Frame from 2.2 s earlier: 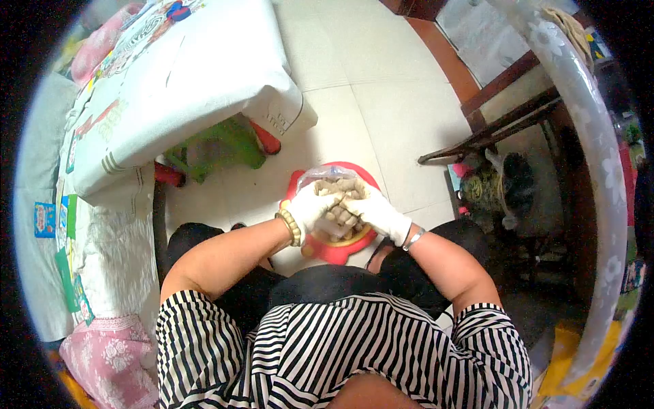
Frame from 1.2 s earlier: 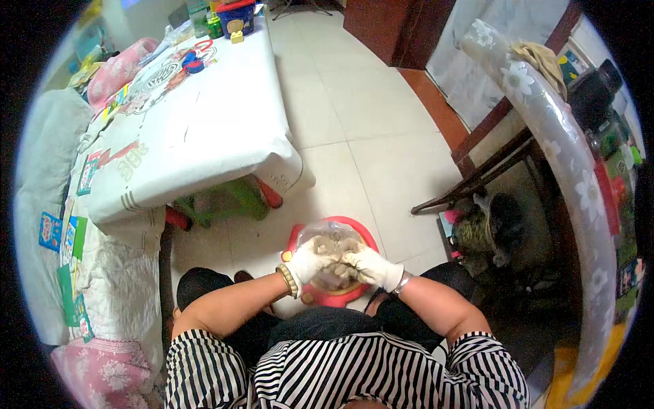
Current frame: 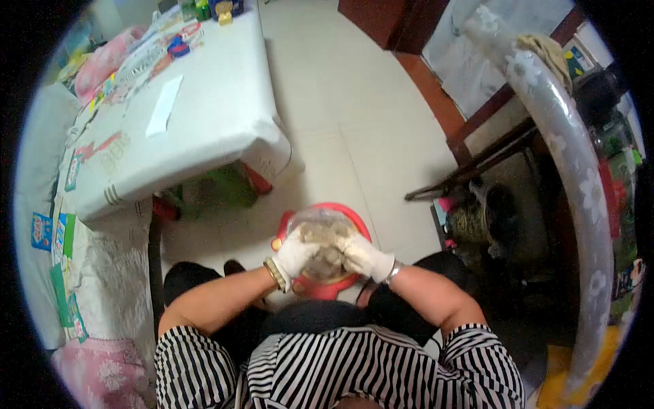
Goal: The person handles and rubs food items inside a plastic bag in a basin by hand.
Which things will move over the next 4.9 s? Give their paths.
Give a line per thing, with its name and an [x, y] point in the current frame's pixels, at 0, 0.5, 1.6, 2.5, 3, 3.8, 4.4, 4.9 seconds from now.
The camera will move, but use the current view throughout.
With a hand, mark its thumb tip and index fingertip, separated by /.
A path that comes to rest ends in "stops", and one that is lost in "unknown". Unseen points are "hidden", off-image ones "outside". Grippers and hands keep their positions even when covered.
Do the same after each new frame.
peanut pod: [331, 241] [327, 235] [335, 244] [330, 228] [331, 225] hidden hidden hidden
left hand: [323, 243]/[327, 231] [322, 238]/[323, 227] [332, 246]/[330, 235] [320, 225]/[323, 224] [325, 228]/[327, 224] [327, 232]/[326, 232] [326, 239]/[330, 229] [326, 250]/[328, 243]
right hand: [330, 232]/[329, 235] [335, 226]/[323, 232] [335, 222]/[315, 232] [339, 220]/[329, 226] [338, 228]/[336, 224] [369, 231]/[370, 232] [342, 279]/[334, 271] [335, 281]/[337, 279]

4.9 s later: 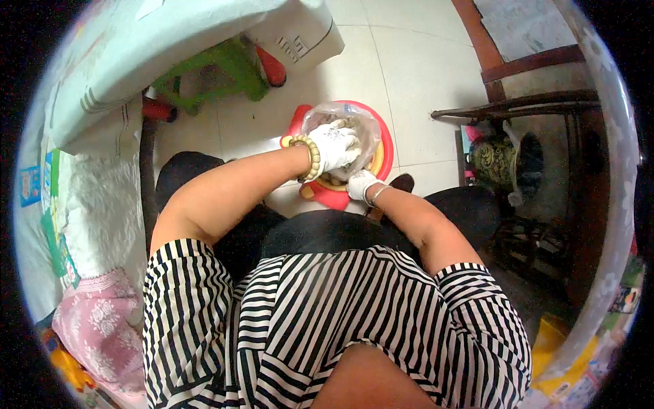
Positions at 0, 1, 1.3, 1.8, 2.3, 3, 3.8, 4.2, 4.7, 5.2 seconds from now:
left hand: [353, 153]/[355, 145] [352, 150]/[360, 130] [349, 147]/[355, 127] [361, 149]/[370, 136] [356, 158]/[362, 140] [359, 158]/[366, 143] [363, 152]/[366, 135] [365, 150]/[366, 133] [359, 151]/[364, 131] [354, 146]/[350, 133]
right hand: [350, 189]/[352, 186] [367, 143]/[362, 127] [368, 135]/[359, 126] [369, 141]/[354, 135] [363, 146]/[347, 138] [360, 152]/[348, 140] [363, 145]/[349, 135] [366, 142]/[353, 131] [366, 137]/[354, 129] [358, 154]/[346, 137]

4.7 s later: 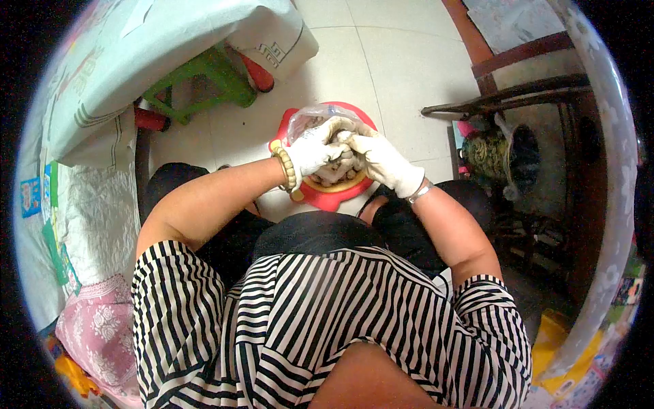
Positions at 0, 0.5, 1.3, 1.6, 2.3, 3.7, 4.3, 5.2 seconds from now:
left hand: [346, 148]/[350, 128] [341, 143]/[338, 132] [337, 129]/[340, 124] [337, 128]/[344, 124] [340, 120]/[354, 133] [336, 151]/[337, 133] [337, 129]/[349, 119] [332, 116]/[346, 114]
right hand: [349, 132]/[337, 125] [344, 151]/[332, 136] [339, 134]/[329, 134] [336, 144]/[326, 134] [352, 126]/[335, 128] [334, 136]/[331, 130] [350, 123]/[333, 127] [349, 123]/[344, 117]

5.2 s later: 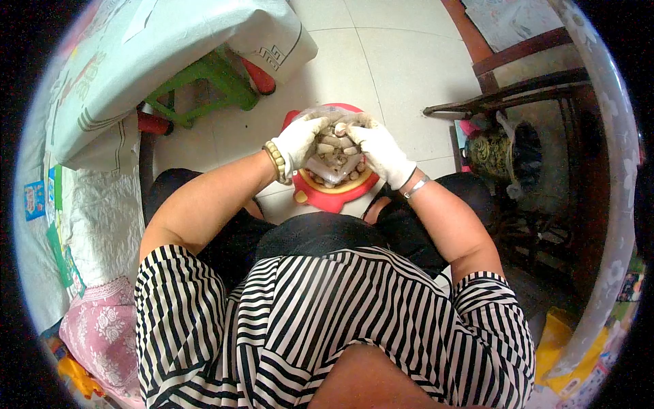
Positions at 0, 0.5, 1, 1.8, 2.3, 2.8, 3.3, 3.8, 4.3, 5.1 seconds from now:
left hand: [331, 119]/[345, 117] [338, 130]/[344, 135] [336, 131]/[342, 130] [333, 122]/[338, 121] [343, 125]/[347, 123] [331, 117]/[344, 116] [334, 121]/[344, 123] [334, 130]/[345, 130] [343, 134]/[353, 139] [330, 131]/[337, 133]
right hand: [348, 126]/[343, 120] [346, 132]/[341, 122] [351, 124]/[341, 119] [344, 127]/[341, 116] [343, 145]/[342, 130] [347, 141]/[341, 124] [346, 142]/[338, 125] [352, 143]/[345, 129] [353, 144]/[346, 133] [353, 139]/[345, 129]

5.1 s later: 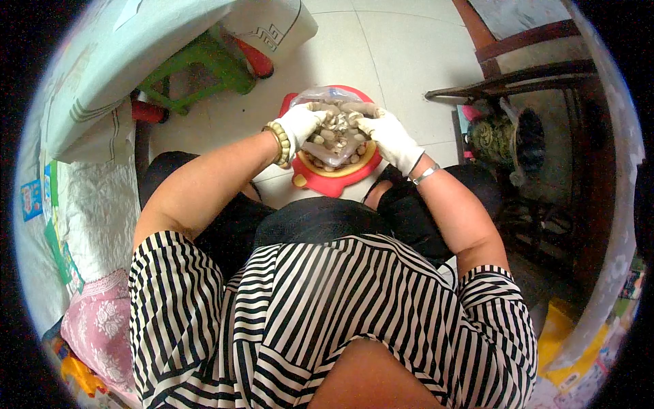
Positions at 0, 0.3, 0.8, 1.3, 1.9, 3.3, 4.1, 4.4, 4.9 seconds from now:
left hand: [331, 112]/[338, 114] [334, 112]/[341, 112] [346, 118]/[352, 119] [337, 105]/[344, 106] [335, 109]/[338, 110] [343, 108]/[352, 107] [353, 121]/[355, 120] [344, 110]/[353, 111] [337, 119]/[337, 120]
right hand: [355, 120]/[347, 110] [351, 122]/[344, 109] [351, 125]/[345, 121] [356, 113]/[351, 106] [345, 123]/[339, 115] [347, 128]/[338, 124] [345, 136]/[341, 137] [346, 126]/[337, 125] [343, 127]/[338, 126]

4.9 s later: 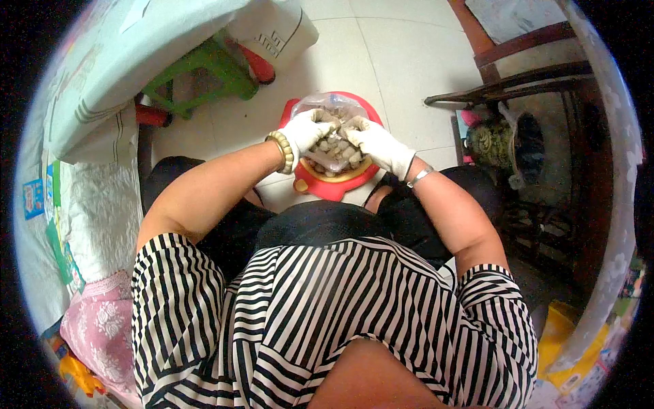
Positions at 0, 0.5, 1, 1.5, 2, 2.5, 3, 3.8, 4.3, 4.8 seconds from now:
left hand: [337, 125]/[338, 126] [326, 116]/[339, 114] [340, 121]/[351, 114] [336, 115]/[347, 110] [340, 112]/[353, 106] [340, 111]/[352, 106] [345, 118]/[356, 114] [339, 115]/[356, 118] [327, 105]/[335, 103] [336, 115]/[342, 109]
right hand: [343, 133]/[338, 132] [356, 123]/[346, 118] [338, 126]/[329, 133] [336, 127]/[328, 127] [341, 123]/[332, 118] [344, 118]/[332, 115] [348, 117]/[334, 119] [343, 122]/[335, 125] [347, 120]/[335, 124] [356, 117]/[339, 123]

